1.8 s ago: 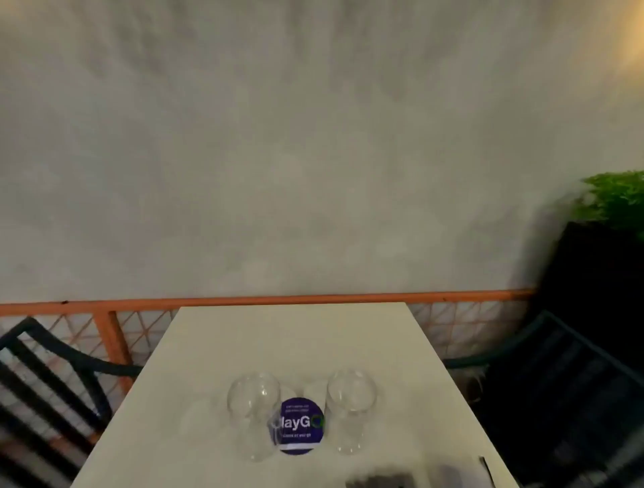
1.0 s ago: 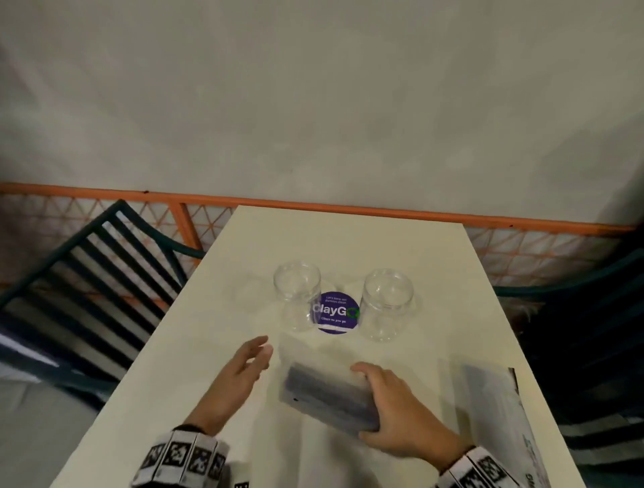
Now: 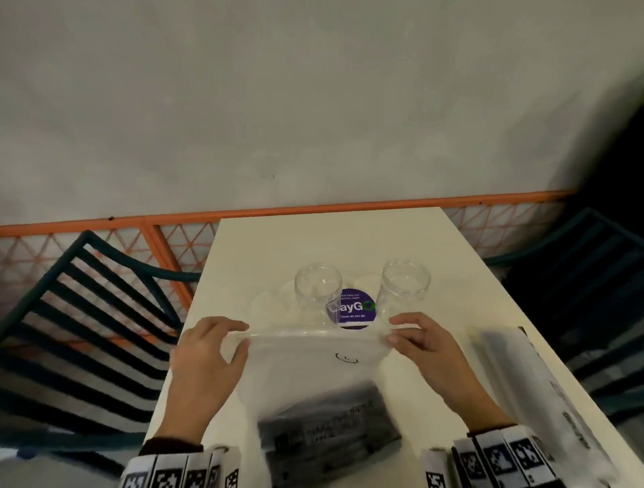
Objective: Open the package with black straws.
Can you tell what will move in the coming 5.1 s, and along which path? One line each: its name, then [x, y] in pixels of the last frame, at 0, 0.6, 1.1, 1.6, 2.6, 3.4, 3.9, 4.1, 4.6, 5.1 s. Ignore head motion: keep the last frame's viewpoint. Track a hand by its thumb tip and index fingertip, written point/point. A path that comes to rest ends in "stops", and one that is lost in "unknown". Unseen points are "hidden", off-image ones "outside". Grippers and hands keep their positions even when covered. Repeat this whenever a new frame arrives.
frosted plastic bag marked L: [322, 402] [356, 413] [370, 377] [361, 374] [348, 355] [355, 358] [348, 360] [351, 355] [346, 372] [346, 376]
bunch of black straws: [328, 435] [370, 446] [376, 421] [369, 396] [349, 373] [364, 382] [352, 397] [364, 391] [349, 390] [343, 372]
left hand: [247, 340]/[249, 334] [391, 343]/[386, 341] [285, 325]/[284, 325] [283, 331]/[273, 331] [287, 333]/[276, 336] [304, 353]/[292, 330] [300, 354]/[312, 359] [295, 363]/[305, 351] [311, 361]/[297, 356] [294, 356]/[284, 384]
right hand: [387, 335]/[387, 325] [393, 343]/[392, 343] [455, 303]/[450, 306] [417, 318]/[428, 314] [411, 314]/[412, 309] [400, 336]/[402, 312] [390, 338]/[381, 341] [403, 340]/[391, 332] [398, 352]/[402, 331] [395, 345]/[389, 343]

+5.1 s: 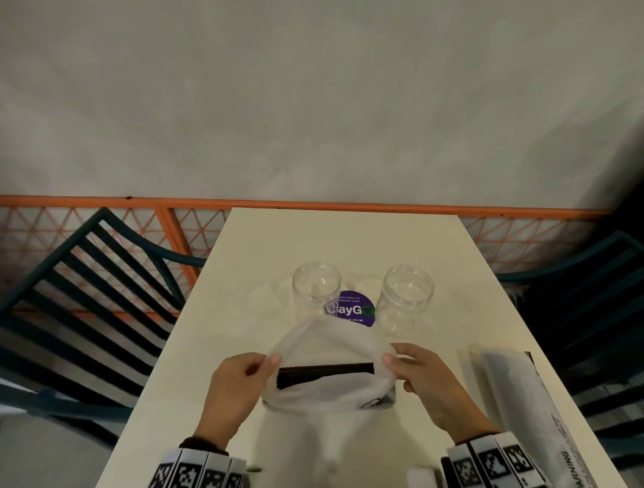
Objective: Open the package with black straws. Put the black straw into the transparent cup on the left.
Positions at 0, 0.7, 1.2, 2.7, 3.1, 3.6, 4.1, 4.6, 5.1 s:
frosted plastic bag marked L: [330, 382] [330, 388] [335, 380] [328, 368] [331, 370] [333, 371] [321, 362] [313, 360] [301, 366]
bunch of black straws: [327, 377] [330, 394] [335, 371] [316, 368] [323, 368] [328, 366] [330, 356] [336, 349] [327, 339]
left hand: [278, 355]/[266, 382] [294, 375]/[278, 386] [281, 372]/[286, 371] [265, 360]/[267, 320] [281, 342]/[277, 345] [291, 343]/[291, 350] [290, 346]/[290, 347] [299, 349]/[295, 333] [284, 325]/[292, 325]
right hand: [385, 356]/[379, 353] [387, 375]/[397, 366] [390, 368]/[385, 362] [337, 354]/[335, 343] unknown

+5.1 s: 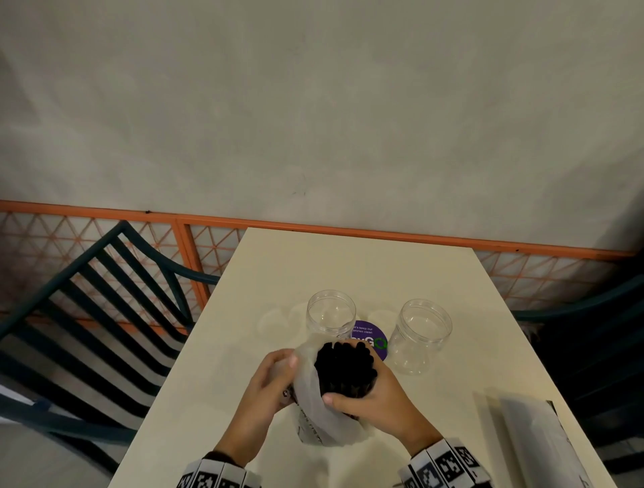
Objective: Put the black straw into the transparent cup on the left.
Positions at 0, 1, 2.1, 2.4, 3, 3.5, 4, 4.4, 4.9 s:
frosted plastic bag marked L: [316, 405] [322, 391] [361, 382] [374, 380] [412, 366] [378, 377] [360, 424] [372, 429] [365, 407]
bunch of black straws: [344, 377] [314, 336] [366, 321] [377, 313] [375, 297] [343, 282] [375, 372] [370, 354] [364, 330]
left hand: [301, 360]/[307, 359] [287, 380]/[275, 343] [343, 381]/[335, 381] [367, 383]/[360, 378] [356, 336]/[318, 297] [363, 302]/[343, 265] [397, 355]/[416, 329] [394, 366]/[396, 336] [369, 320]/[373, 291]
right hand: [325, 398]/[337, 346] [350, 395]/[351, 358] [390, 375]/[395, 373] [373, 407]/[398, 366] [428, 338]/[433, 303] [378, 378]/[397, 321] [371, 431]/[376, 390] [373, 424]/[377, 387] [379, 399]/[380, 378]

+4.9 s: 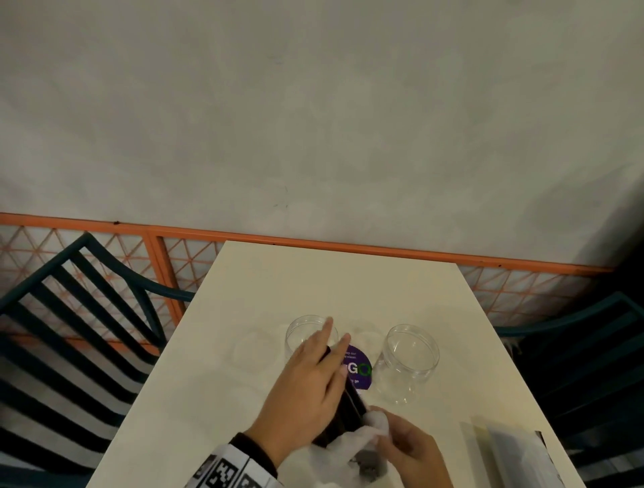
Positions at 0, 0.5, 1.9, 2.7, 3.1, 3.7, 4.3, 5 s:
frosted plastic bag marked L: [347, 455] [396, 285] [360, 264] [347, 273] [341, 265] [341, 329] [293, 463] outside
bunch of black straws: [344, 415] [353, 304] [333, 310] [321, 325] [319, 333] stops
left hand: [351, 364]/[356, 326] [357, 361]/[301, 286] [330, 338]/[304, 328] [326, 345]/[292, 312] [322, 343]/[290, 291] [305, 348]/[318, 350] [259, 467]/[256, 445] outside/[222, 480]
right hand: [362, 446]/[364, 419] [377, 305]/[369, 280] [338, 308]/[325, 290] [317, 322]/[313, 308] [325, 321]/[319, 308] [344, 381]/[369, 280] [345, 449]/[348, 451] outside

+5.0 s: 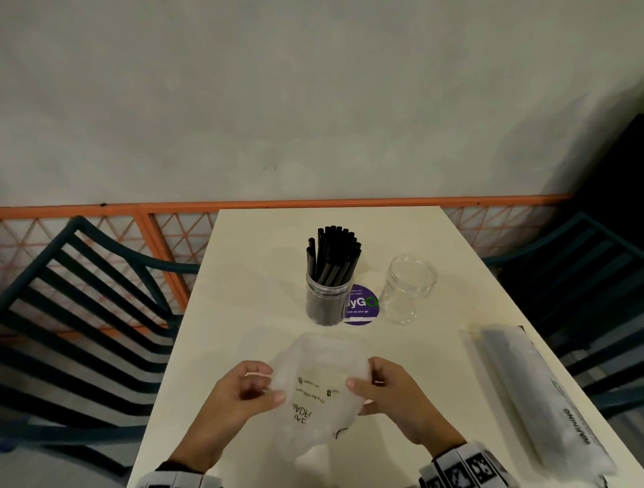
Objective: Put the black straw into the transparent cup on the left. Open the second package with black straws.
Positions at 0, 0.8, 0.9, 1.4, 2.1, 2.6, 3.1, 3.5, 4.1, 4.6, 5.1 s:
frosted plastic bag marked L: [318, 390] [286, 399] [281, 395] [274, 392] [338, 367] stops
black-zip frosted package of straws: [543, 400] [543, 400] [543, 400] [543, 400] [540, 381] [473, 416] [503, 392] [538, 374] [581, 341] [573, 333] [555, 333]
left hand: [288, 400]/[276, 383] [213, 421]/[234, 393] [215, 442]/[232, 423] [274, 438]/[265, 425] [343, 410]/[356, 397] [395, 380]/[383, 368] [400, 376]/[422, 378] [404, 340]/[426, 338] [557, 300]/[546, 305] [408, 287]/[408, 293] [412, 293]/[415, 286]
right hand: [347, 383]/[351, 381] [344, 415]/[342, 408] [331, 464]/[333, 419] [310, 441]/[318, 431] [512, 408]/[563, 389] [485, 459]/[454, 404] [505, 363]/[494, 370] [543, 336]/[537, 335] [554, 306]/[545, 304] [589, 292]/[586, 291] [554, 301]/[566, 300]

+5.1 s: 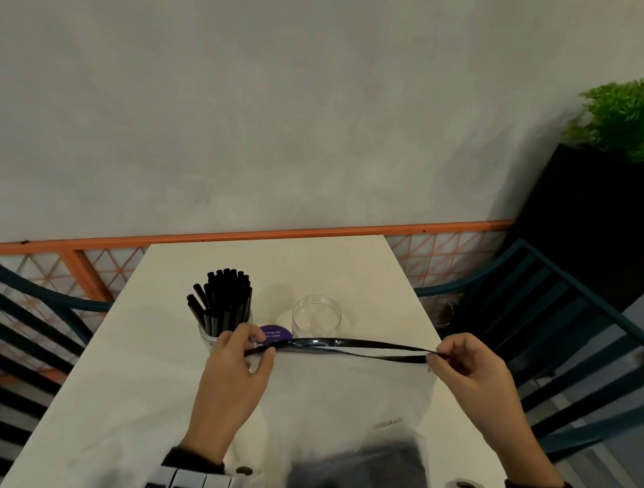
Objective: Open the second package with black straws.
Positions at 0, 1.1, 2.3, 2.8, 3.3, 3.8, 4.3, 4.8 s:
black-zip frosted package of straws: [352, 421] [349, 394] [339, 383] [333, 388] [332, 398] [336, 395] [342, 407] [346, 402]
left hand: [272, 351]/[268, 345] [308, 371]/[315, 349] [281, 350]/[286, 339] [281, 368]/[273, 377] [284, 360]/[293, 363] [290, 391]/[278, 367] [300, 388]/[313, 392] [301, 394]/[312, 379]
right hand: [425, 357]/[433, 357] [392, 363]/[381, 349] [412, 348]/[412, 352] [409, 357]/[402, 356] [396, 375]/[411, 364] [403, 360]/[405, 363] [383, 383]/[384, 371] [396, 389]/[399, 364]

